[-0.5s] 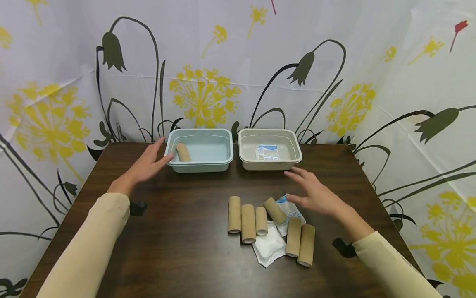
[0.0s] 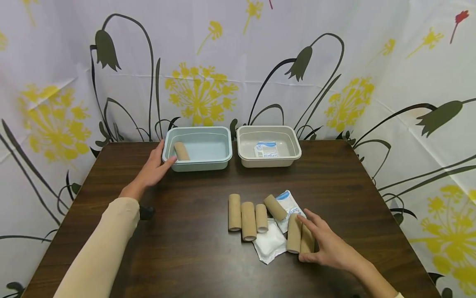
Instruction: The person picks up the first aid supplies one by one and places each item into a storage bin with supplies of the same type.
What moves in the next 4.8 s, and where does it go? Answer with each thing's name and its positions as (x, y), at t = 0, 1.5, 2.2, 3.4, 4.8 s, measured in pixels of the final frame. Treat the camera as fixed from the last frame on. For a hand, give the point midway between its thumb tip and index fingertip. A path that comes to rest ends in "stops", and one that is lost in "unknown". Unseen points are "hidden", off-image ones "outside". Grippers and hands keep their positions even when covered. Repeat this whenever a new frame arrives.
tan bandage roll: (307, 240) (320, 242) (319, 235) (226, 153) (213, 149)
tan bandage roll: (294, 233) (306, 236) (302, 242) (302, 242) hidden
right hand: (287, 234) (301, 240) (300, 232) (213, 154) (231, 182)

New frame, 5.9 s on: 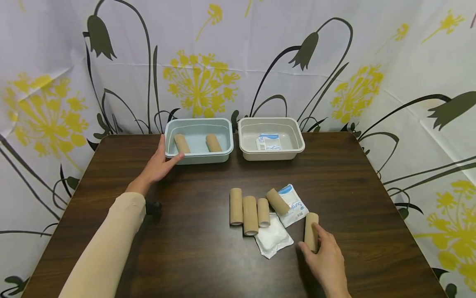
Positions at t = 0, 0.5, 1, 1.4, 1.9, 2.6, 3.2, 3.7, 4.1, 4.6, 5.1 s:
tan bandage roll: (311, 232) (311, 231) (312, 227) (306, 212) (268, 181) (225, 143) (215, 136) (187, 144) stops
right hand: (298, 231) (300, 231) (302, 225) (295, 213) (259, 182) (219, 143) (210, 137) (208, 137) (212, 144) (247, 175) (270, 198)

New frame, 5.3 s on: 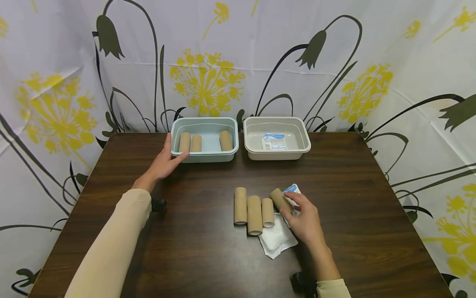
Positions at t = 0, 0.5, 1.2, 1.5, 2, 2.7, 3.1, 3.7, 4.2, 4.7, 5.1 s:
darker tan bandage roll: (281, 201) (281, 202) (281, 201) (281, 199) (263, 180) (231, 148) (229, 139) (208, 145) stops
right hand: (273, 201) (273, 204) (275, 202) (274, 199) (259, 180) (226, 149) (223, 139) (226, 139) (238, 168) (254, 217) (241, 224)

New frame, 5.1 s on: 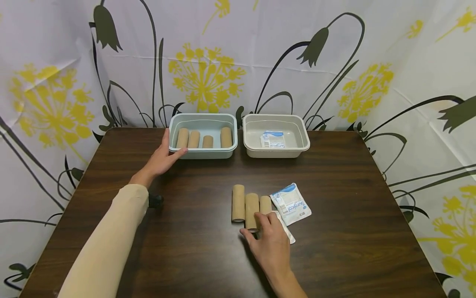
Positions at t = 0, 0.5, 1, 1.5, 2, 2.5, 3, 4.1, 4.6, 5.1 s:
tan bandage roll: (252, 212) (256, 211) (258, 211) (255, 208) (247, 176) (233, 146) (226, 132) (213, 137) stops
right hand: (240, 222) (247, 219) (252, 216) (253, 210) (244, 181) (230, 151) (221, 136) (243, 172) (231, 195) (224, 200)

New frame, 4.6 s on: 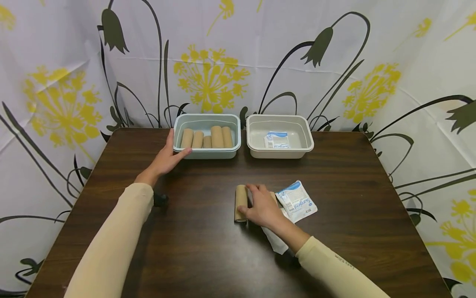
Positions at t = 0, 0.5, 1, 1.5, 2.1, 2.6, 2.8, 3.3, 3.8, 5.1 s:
tan bandage roll: (241, 203) (238, 202) (238, 202) (238, 202) (230, 196) (234, 153) (234, 144) (231, 131) (224, 136) (224, 136)
right hand: (233, 194) (227, 200) (231, 198) (230, 199) (223, 192) (227, 152) (227, 142) (224, 130) (227, 131) (258, 201)

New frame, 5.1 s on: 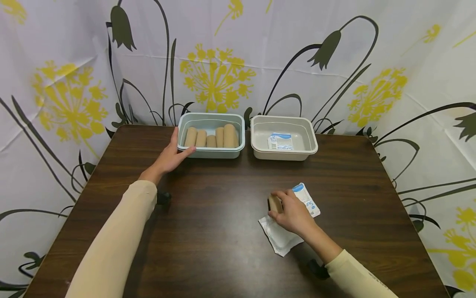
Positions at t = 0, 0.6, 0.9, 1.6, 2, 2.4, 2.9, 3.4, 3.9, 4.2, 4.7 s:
short tan bandage roll: (276, 206) (276, 205) (276, 203) (259, 183) (240, 155) (229, 137) (226, 135) (203, 138) stops
right hand: (261, 202) (262, 201) (263, 199) (249, 178) (232, 150) (222, 134) (219, 132) (220, 137) (244, 174) (262, 210) (269, 234)

